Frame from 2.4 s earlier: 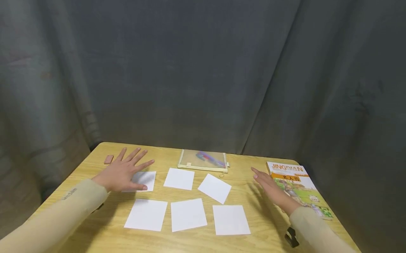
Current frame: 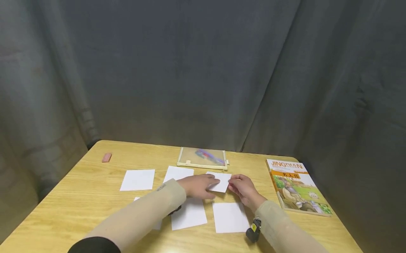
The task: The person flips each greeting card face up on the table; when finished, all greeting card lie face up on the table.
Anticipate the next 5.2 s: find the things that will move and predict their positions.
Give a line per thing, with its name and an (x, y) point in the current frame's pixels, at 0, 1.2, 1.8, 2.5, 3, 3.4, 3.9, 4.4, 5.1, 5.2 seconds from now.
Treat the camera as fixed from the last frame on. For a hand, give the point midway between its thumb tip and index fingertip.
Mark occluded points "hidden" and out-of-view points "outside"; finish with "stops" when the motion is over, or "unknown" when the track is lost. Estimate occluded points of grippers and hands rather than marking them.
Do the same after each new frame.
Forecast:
white greeting card with red calligraphy 老师您辛苦了: (218, 182) (219, 169) (215, 184) (218, 159) (219, 159) (220, 169) (220, 183) stops
left hand: (220, 190) (208, 171) (212, 173) (208, 165) (211, 168) (204, 161) (221, 194) (221, 197) (234, 224) (233, 229)
right hand: (233, 181) (235, 177) (231, 183) (230, 178) (230, 173) (236, 175) (235, 185) (235, 187) (250, 205) (250, 207)

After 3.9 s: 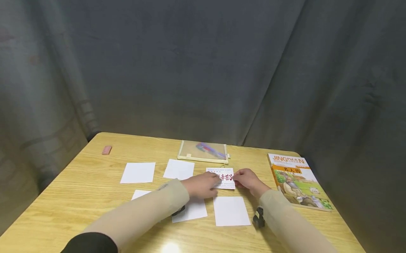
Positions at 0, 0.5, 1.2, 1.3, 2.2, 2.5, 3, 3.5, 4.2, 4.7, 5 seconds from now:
white greeting card with red calligraphy 桃李满天下: (232, 211) (232, 211) (232, 211) (232, 211) (233, 211) (232, 212) (236, 200) (236, 179) (225, 204) (226, 173) (228, 172)
left hand: (221, 189) (221, 192) (234, 219) (233, 223) (227, 227) (227, 227) (225, 209) (224, 184) (227, 183) (214, 164) (214, 169)
right hand: (236, 180) (236, 181) (251, 200) (251, 202) (247, 205) (249, 208) (253, 193) (255, 183) (241, 193) (238, 189) (242, 184)

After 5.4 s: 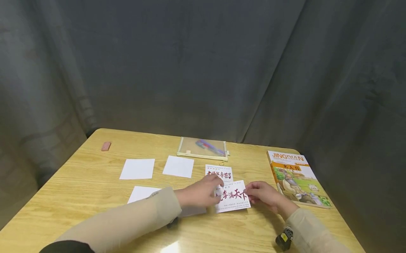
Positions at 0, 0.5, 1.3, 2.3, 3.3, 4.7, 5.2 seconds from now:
white greeting card with red calligraphy 桃李满天下: (232, 196) (231, 204) (231, 208) (225, 207) stops
white greeting card with red calligraphy 老师您辛苦了: (178, 167) (178, 167) (178, 167) (178, 167) (182, 165) (188, 154) (187, 155)
left hand: (224, 195) (229, 221) (225, 225) (182, 170) (186, 175) (176, 157) (175, 153)
right hand: (246, 194) (248, 205) (250, 207) (202, 161) (195, 162) (206, 156) (204, 157)

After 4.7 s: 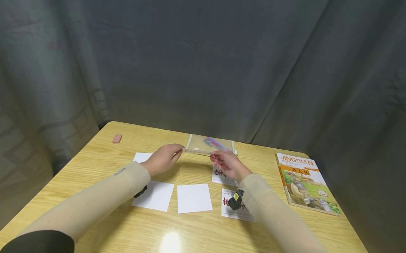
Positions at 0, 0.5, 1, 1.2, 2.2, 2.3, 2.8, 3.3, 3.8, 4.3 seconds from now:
white greeting card with red calligraphy 老师您辛苦了: (197, 151) (197, 152) (191, 168) (195, 160) (195, 165) (193, 165) stops
left hand: (185, 154) (184, 150) (196, 152) (191, 146) (194, 170) (194, 173) (195, 174) (195, 174) (201, 184) (193, 211)
right hand: (214, 155) (212, 155) (204, 159) (206, 158) (206, 166) (205, 165) (206, 164) (211, 166) (216, 185) (211, 192)

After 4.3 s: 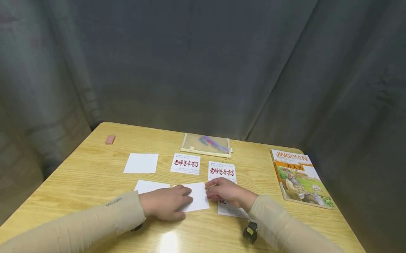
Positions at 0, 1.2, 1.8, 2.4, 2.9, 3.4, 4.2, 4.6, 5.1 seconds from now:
white greeting card with red calligraphy 师恩难忘: (193, 197) (193, 199) (199, 185) (201, 173) (195, 182) (194, 178) (193, 191) (194, 196) (194, 197)
left hand: (190, 210) (191, 210) (191, 196) (185, 179) (189, 174) (189, 163) (188, 178) (195, 211) (194, 209)
right hand: (207, 191) (208, 192) (217, 180) (218, 175) (211, 177) (205, 177) (211, 188) (210, 196) (203, 173)

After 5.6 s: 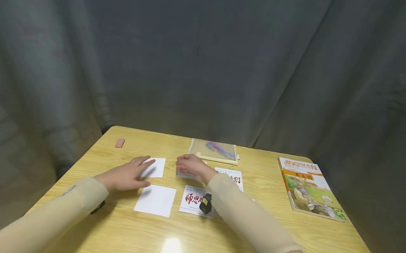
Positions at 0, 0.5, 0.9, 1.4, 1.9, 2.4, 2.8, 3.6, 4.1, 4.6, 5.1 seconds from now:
white greeting card with plum blossoms: (153, 167) (149, 166) (149, 166) (160, 156) (161, 156) (162, 154) (161, 159) (164, 147) (164, 164) (159, 162) (158, 162)
left hand: (152, 174) (146, 180) (146, 179) (144, 163) (146, 160) (147, 156) (151, 148) (148, 141) (159, 159) (161, 170) (161, 171)
right hand: (177, 163) (160, 164) (158, 167) (174, 157) (177, 157) (177, 158) (177, 163) (174, 162) (176, 163) (171, 162) (169, 164)

